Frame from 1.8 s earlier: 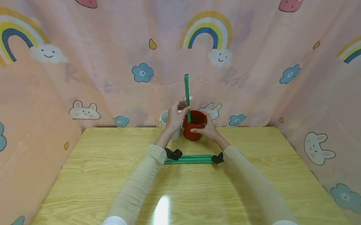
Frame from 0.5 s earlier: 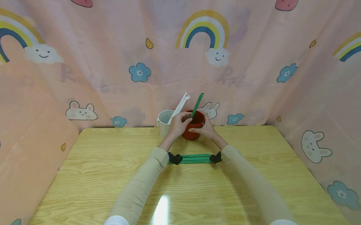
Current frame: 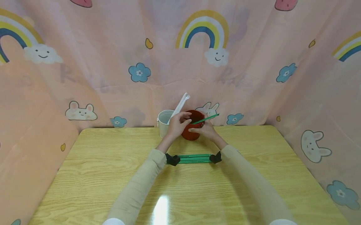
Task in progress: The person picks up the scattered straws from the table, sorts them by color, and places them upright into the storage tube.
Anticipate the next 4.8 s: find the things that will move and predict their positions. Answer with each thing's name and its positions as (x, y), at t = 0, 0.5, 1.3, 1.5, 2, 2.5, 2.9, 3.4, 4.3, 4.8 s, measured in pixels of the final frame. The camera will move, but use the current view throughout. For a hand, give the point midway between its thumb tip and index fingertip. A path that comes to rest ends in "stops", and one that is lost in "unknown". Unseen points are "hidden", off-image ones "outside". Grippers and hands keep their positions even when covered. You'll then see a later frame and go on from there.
green wrapped straw: (186, 156) (186, 156) (186, 156) (186, 156) (186, 156) (186, 156) (185, 156) (184, 154) (181, 150) (180, 143)
left hand: (196, 117) (195, 127) (193, 144) (193, 147) (192, 151) (191, 153) (190, 153) (189, 154) (184, 152) (185, 144)

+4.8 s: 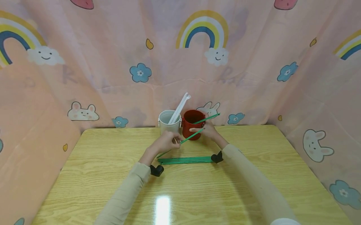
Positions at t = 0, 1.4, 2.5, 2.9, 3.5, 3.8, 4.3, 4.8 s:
green wrapped straw: (181, 142) (187, 109) (195, 108) (200, 116) (207, 118) stops
left hand: (186, 143) (192, 111) (199, 111) (202, 118) (198, 123) (197, 132) (195, 146) (193, 151)

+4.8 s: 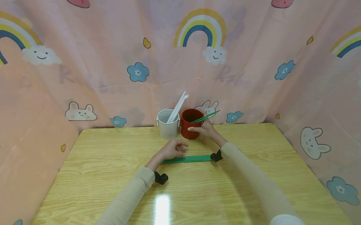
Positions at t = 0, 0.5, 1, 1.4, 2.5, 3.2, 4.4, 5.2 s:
small bunch of green wrapped straws: (185, 159) (185, 159) (184, 158) (184, 157) (177, 148) (182, 133) (189, 103) (189, 105)
left hand: (192, 150) (191, 153) (189, 155) (186, 155) (179, 148) (187, 134) (193, 108) (194, 107)

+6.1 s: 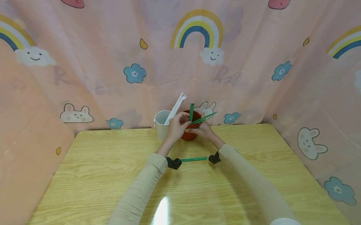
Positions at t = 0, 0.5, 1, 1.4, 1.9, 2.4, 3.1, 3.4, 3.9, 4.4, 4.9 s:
small bunch of green wrapped straws: (191, 114) (197, 120) (204, 115) stops
green wrapped straw: (182, 160) (182, 160) (182, 160) (182, 160) (182, 160) (182, 160) (181, 161) (180, 160) (179, 159) (176, 157) (175, 146)
left hand: (196, 119) (199, 119) (204, 126) (194, 128) (189, 142) (188, 152) (187, 157) (187, 158) (185, 157) (183, 156) (181, 145)

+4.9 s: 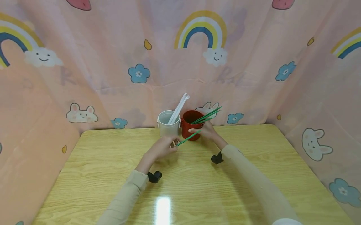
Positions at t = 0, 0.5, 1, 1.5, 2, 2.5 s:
green wrapped straw: (178, 145) (180, 125) (178, 109) (181, 105) (191, 111) hidden
left hand: (184, 145) (186, 125) (184, 111) (187, 106) (196, 114) unknown

